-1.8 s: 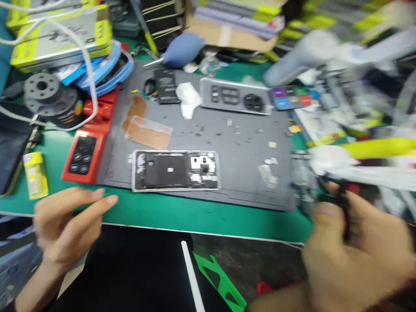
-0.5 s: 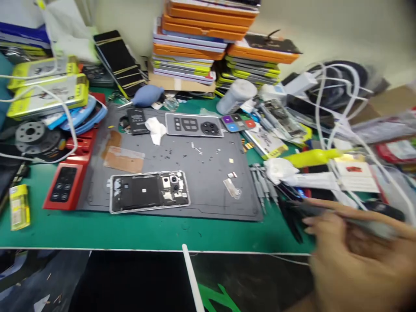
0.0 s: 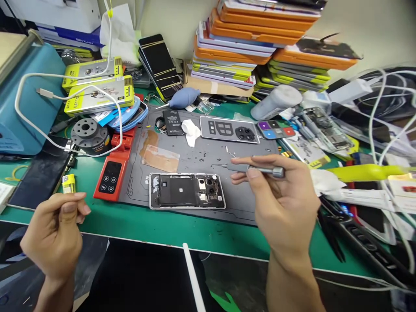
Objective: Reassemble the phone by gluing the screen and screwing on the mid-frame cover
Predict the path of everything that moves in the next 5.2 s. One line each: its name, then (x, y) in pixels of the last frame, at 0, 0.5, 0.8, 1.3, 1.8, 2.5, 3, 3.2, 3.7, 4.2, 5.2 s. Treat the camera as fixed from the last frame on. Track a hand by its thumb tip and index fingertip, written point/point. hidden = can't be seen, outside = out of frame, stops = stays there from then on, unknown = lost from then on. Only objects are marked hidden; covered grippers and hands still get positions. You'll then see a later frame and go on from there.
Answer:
grey precision screwdriver: (256, 170) (250, 191) (184, 198) (179, 195) (180, 195) (172, 201) (176, 178) (170, 177) (166, 178) (156, 183) (165, 175)
right hand: (246, 169)/(251, 162) (251, 187)/(264, 161) (172, 204)/(192, 164) (171, 199)/(186, 165) (171, 200)/(186, 167) (168, 205)/(179, 175) (167, 181)/(182, 159) (164, 181)/(171, 162) (162, 184)/(162, 163) (175, 180)/(150, 162) (166, 175)/(152, 162)

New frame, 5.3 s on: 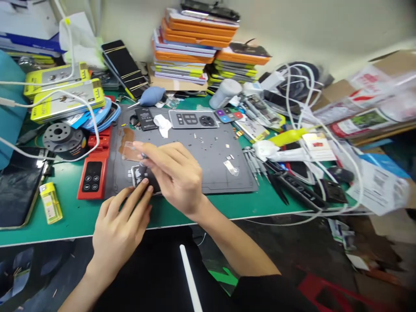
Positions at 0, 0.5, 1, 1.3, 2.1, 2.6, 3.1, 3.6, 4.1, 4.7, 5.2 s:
grey precision screwdriver: (143, 159) (178, 139) (236, 132) (247, 136) (171, 179) (167, 182) (190, 171) (155, 176) (147, 177) (144, 177) (143, 176)
left hand: (145, 203)/(151, 188) (142, 199)/(154, 185) (141, 200)/(153, 186) (144, 204)/(152, 189) (147, 210)/(154, 198) (146, 215)/(152, 200) (131, 209)/(135, 196) (130, 211)/(147, 195) (132, 212)/(148, 196) (132, 212)/(146, 197) (135, 219)/(154, 207)
right hand: (146, 160)/(130, 148) (176, 148)/(179, 119) (226, 139)/(243, 117) (236, 139)/(257, 121) (171, 182)/(177, 154) (166, 185)/(174, 159) (182, 176)/(199, 145) (149, 184)/(149, 160) (154, 183)/(146, 162) (151, 179)/(148, 164) (149, 175)/(139, 165)

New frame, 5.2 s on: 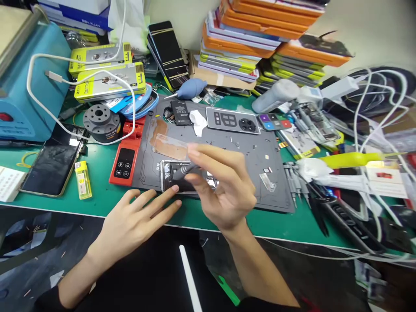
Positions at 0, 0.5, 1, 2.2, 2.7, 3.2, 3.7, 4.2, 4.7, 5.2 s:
grey precision screwdriver: (185, 170) (194, 168) hidden (267, 173) (216, 179) (214, 179) (208, 179) (208, 181) (226, 175) (186, 186)
left hand: (157, 210)/(177, 202) (159, 209)/(177, 198) (153, 200)/(175, 195) (177, 202)/(186, 188) (179, 207)/(192, 198) (177, 204)/(188, 195) (178, 210)/(186, 199) (176, 213)/(189, 201) (155, 204)/(163, 197) (155, 202)/(156, 195)
right hand: (188, 169)/(189, 157) (190, 168)/(193, 156) (177, 164)/(160, 147) (275, 171)/(289, 144) (219, 180)/(228, 149) (215, 180)/(224, 151) (210, 180)/(216, 152) (209, 181)/(213, 153) (214, 180)/(260, 148) (177, 192)/(194, 172)

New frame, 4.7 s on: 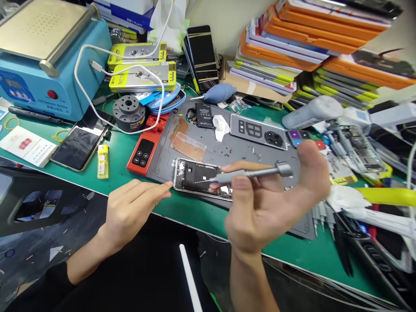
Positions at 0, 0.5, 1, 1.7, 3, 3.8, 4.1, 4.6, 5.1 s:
grey precision screwdriver: (247, 175) (203, 178) (193, 185) (190, 185) (193, 184) (213, 191) (223, 190) (214, 187) (202, 185)
left hand: (166, 194)/(176, 187) (165, 193)/(168, 186) (156, 191)/(156, 200) (130, 187)/(129, 208) (168, 195)/(175, 187) (172, 200)/(181, 196) (180, 213)/(177, 180) (166, 191)/(179, 180) (165, 191)/(180, 181)
right hand: (233, 179)/(292, 151) (191, 185)/(217, 163) (192, 190)/(203, 174) (195, 185)/(199, 173) (194, 181)/(200, 165) (190, 194)/(234, 172) (202, 192)/(255, 165) (196, 189)/(233, 175) (188, 190)/(217, 174)

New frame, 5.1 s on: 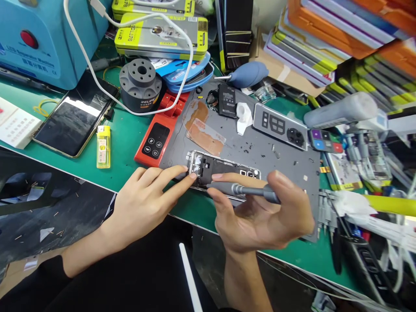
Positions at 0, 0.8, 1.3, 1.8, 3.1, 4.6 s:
grey precision screwdriver: (239, 189) (238, 196) (234, 193) (241, 194) (399, 158) (299, 190)
left hand: (175, 187)/(194, 176) (170, 184)/(185, 174) (155, 181)/(165, 181) (151, 180)/(162, 179) (197, 187)/(227, 179) (238, 206)/(261, 196)
right hand: (209, 190)/(281, 181) (238, 196)/(269, 183) (231, 199)/(261, 187) (216, 174)/(230, 151) (372, 161)/outside (298, 191)/(328, 170)

